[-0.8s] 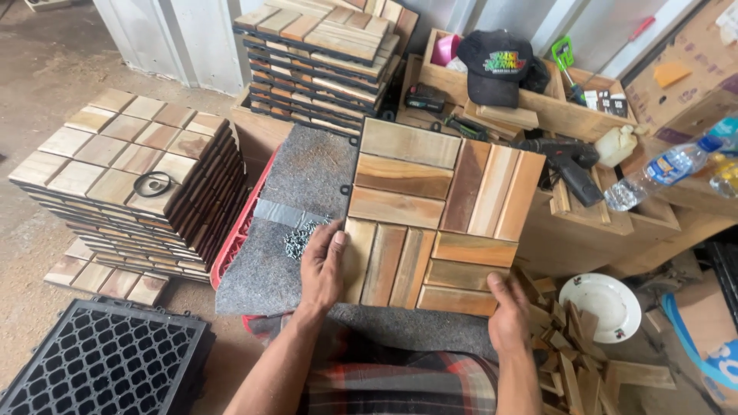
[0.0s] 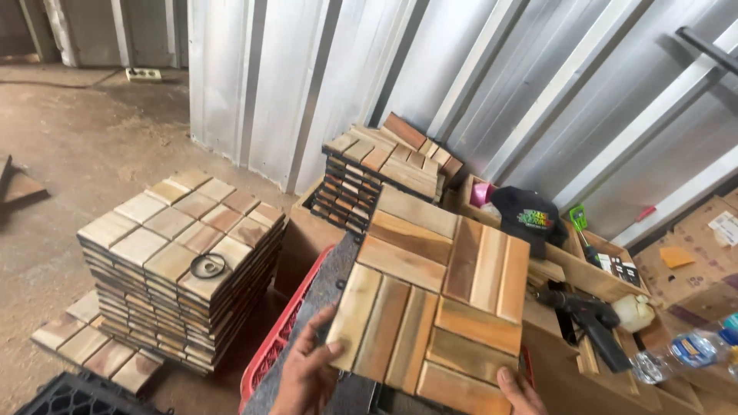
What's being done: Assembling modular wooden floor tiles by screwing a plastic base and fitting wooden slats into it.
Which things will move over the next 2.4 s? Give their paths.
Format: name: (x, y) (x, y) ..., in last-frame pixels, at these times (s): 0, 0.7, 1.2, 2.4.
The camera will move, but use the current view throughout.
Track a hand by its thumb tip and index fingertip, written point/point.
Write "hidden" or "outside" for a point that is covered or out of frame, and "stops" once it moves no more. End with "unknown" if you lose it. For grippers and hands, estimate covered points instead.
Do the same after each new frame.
wooden slat floor tile: (434, 297) (389, 155) stops
left hand: (340, 347)/(335, 310) (414, 258)/(407, 241) outside/(451, 409) outside
right hand: (508, 370)/(493, 371) (439, 308)/(438, 289) outside/(472, 413) outside

